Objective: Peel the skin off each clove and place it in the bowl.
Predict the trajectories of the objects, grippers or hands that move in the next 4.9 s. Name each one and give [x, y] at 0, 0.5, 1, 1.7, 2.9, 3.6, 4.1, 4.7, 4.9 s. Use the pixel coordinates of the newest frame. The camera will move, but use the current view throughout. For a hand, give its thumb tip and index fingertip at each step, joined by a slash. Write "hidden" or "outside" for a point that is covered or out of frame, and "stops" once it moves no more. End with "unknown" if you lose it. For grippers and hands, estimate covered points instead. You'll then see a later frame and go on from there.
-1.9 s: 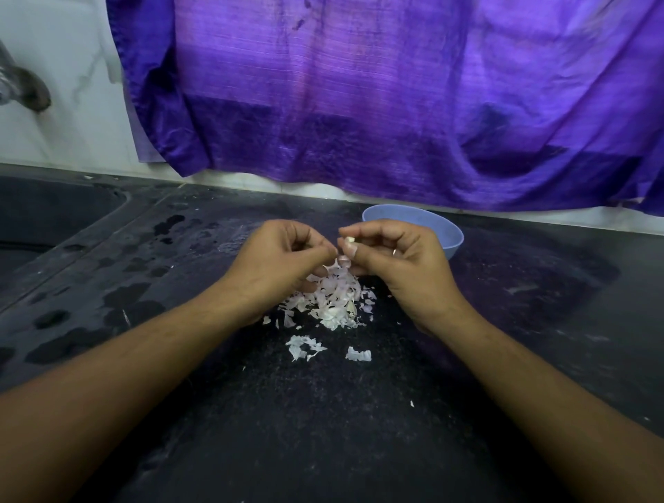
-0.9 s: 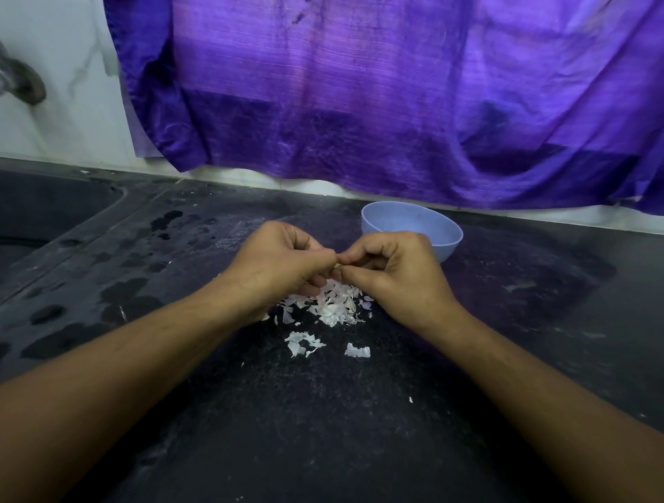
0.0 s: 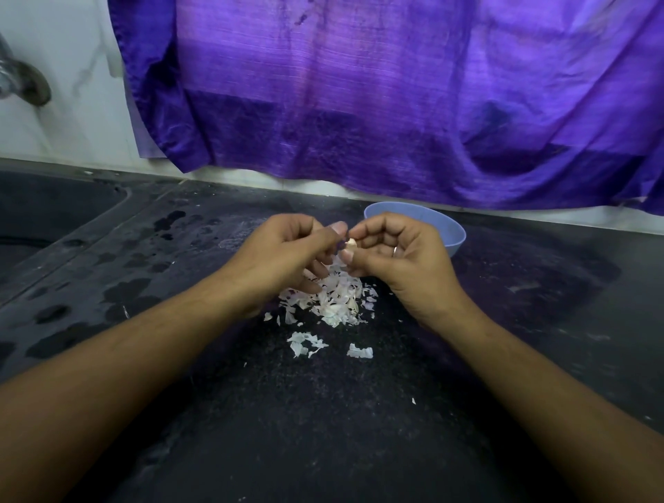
small pale garlic clove: [351, 245] [345, 247] [345, 254] [343, 256] [339, 258] [349, 241] [357, 225] [345, 246] [345, 248]
left hand: [343, 228]/[334, 251] [341, 243]/[340, 250] [339, 252]/[337, 261] [336, 262]/[337, 263] [332, 259]/[339, 267] [346, 239]/[342, 249] [330, 245]/[330, 244] [345, 246]/[338, 251] [342, 248]/[338, 253]
right hand: [346, 256]/[350, 239] [345, 256]/[347, 244] [342, 262]/[347, 254] [345, 263]/[343, 256] [341, 264]/[342, 260] [350, 246]/[346, 244] [364, 227]/[354, 226] [348, 254]/[345, 248] [348, 254]/[347, 247]

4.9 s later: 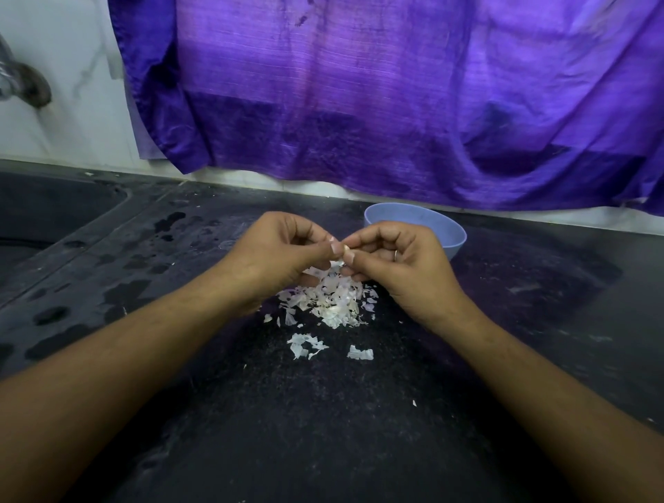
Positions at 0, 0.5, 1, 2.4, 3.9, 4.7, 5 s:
left hand: [343, 250]/[338, 254] [341, 245]/[339, 252] [327, 233]/[337, 250] [331, 252]/[334, 260] [334, 254]/[333, 259] [340, 247]/[337, 254] [339, 246]/[337, 253]
right hand: [348, 255]/[347, 248] [347, 253]/[345, 247] [357, 242]/[350, 233] [344, 258]/[342, 255] [348, 254]/[345, 246] [345, 260]/[338, 248] [350, 251]/[337, 243]

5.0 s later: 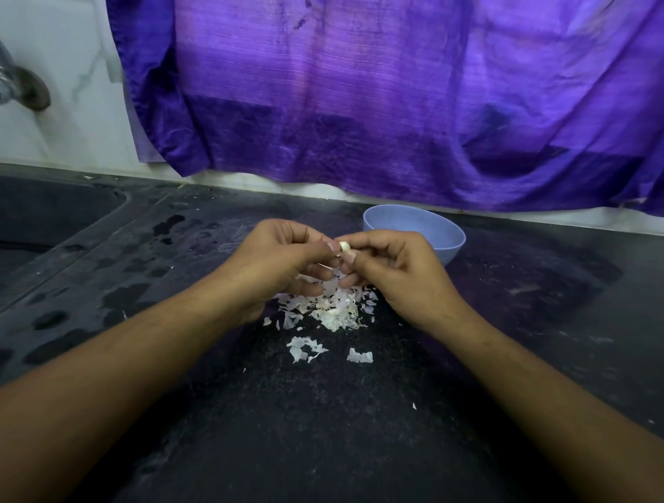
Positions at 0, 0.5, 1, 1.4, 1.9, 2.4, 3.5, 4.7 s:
small pale garlic clove: [344, 247] [342, 256] [339, 260] [340, 262] [338, 265] [346, 246] [340, 266] [352, 261]
left hand: [338, 249]/[337, 255] [339, 252]/[334, 259] [330, 262]/[333, 267] [338, 256]/[332, 264] [327, 263]/[329, 272] [328, 253]/[330, 265] [331, 264]/[331, 273] [338, 262]/[341, 269]
right hand: [349, 254]/[336, 245] [347, 263]/[335, 248] [344, 266]/[336, 251] [344, 266]/[336, 251] [340, 271]/[336, 257] [349, 256]/[343, 250] [345, 271]/[337, 263] [344, 269]/[355, 265]

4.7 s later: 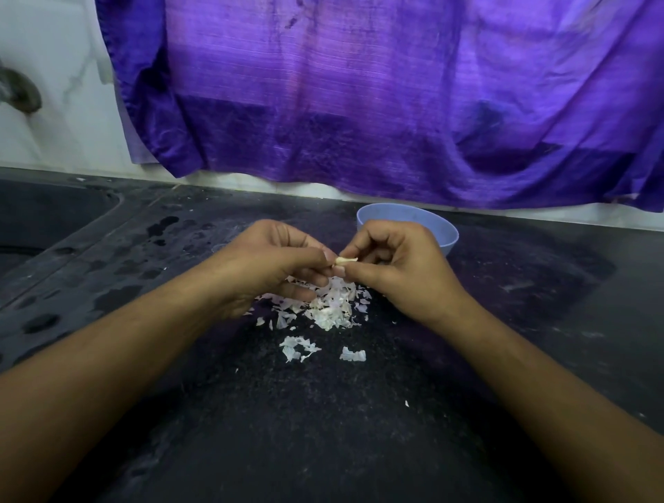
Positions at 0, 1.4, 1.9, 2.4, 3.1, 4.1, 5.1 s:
small pale garlic clove: [344, 260] [352, 235] [350, 237] [337, 260] [345, 241] [332, 255] [342, 248]
left hand: [331, 262]/[333, 268] [332, 257]/[333, 255] [319, 226]/[317, 256] [351, 249]/[335, 255] [339, 253]/[339, 249] [328, 256]/[324, 267] [348, 253]/[328, 254]
right hand: [337, 268]/[347, 264] [351, 248]/[356, 231] [347, 250]/[351, 236] [336, 266]/[339, 256] [347, 248]/[346, 239] [335, 259]/[337, 255] [343, 256]/[338, 244]

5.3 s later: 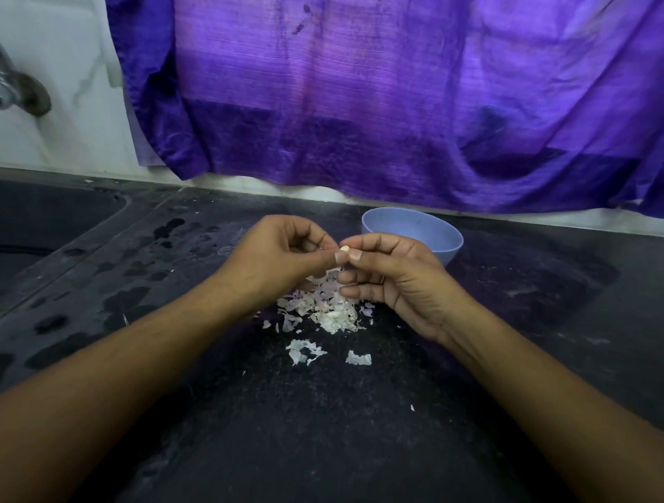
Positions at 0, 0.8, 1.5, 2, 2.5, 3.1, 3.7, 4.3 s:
small pale garlic clove: [344, 250] [349, 249] [344, 251] [345, 255] [339, 256] [358, 252] [377, 227] hidden
left hand: [350, 257]/[336, 257] [342, 249]/[342, 249] [327, 238]/[328, 247] [346, 250]/[337, 255] [337, 251]/[334, 260] [330, 238]/[331, 255] [343, 257]/[322, 258] [335, 250]/[333, 259]
right hand: [349, 259]/[341, 250] [353, 255]/[345, 244] [349, 260]/[337, 245] [345, 265]/[343, 250] [341, 270]/[341, 255] [351, 260]/[351, 251] [381, 224]/[386, 217] [426, 221]/[423, 224]

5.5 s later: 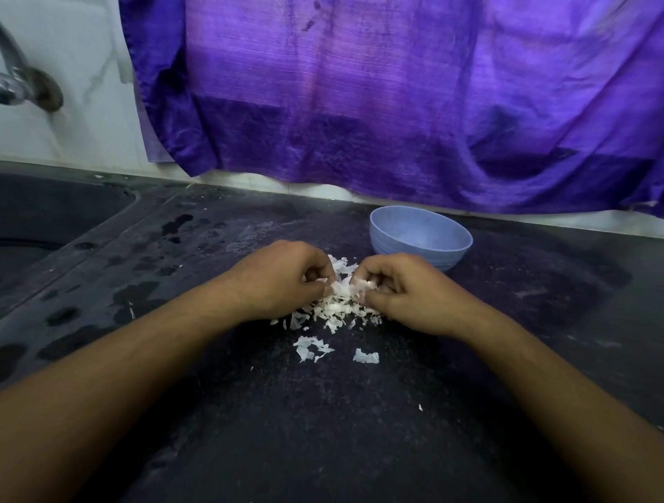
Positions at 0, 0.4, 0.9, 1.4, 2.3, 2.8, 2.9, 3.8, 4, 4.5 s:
garlic clove with papery skin: hidden hidden hidden [361, 277] [354, 268] [343, 273] [346, 276] [351, 259] [350, 263] [350, 266]
left hand: [335, 286]/[335, 284] [338, 284]/[332, 276] [325, 281]/[332, 279] [339, 303]/[337, 292] [343, 278]/[339, 275] [335, 279]/[332, 268] [341, 281]/[337, 271] [339, 259]/[338, 267] [345, 268]/[344, 272] [342, 267]/[341, 270]
right hand: [359, 298]/[358, 296] [338, 313]/[338, 282] [339, 319]/[334, 289] [352, 288]/[358, 287] [350, 283]/[351, 275] [352, 290]/[348, 262] [346, 289]/[347, 273] [355, 264]/[352, 262] [356, 266]/[351, 263] [352, 269]/[353, 266]

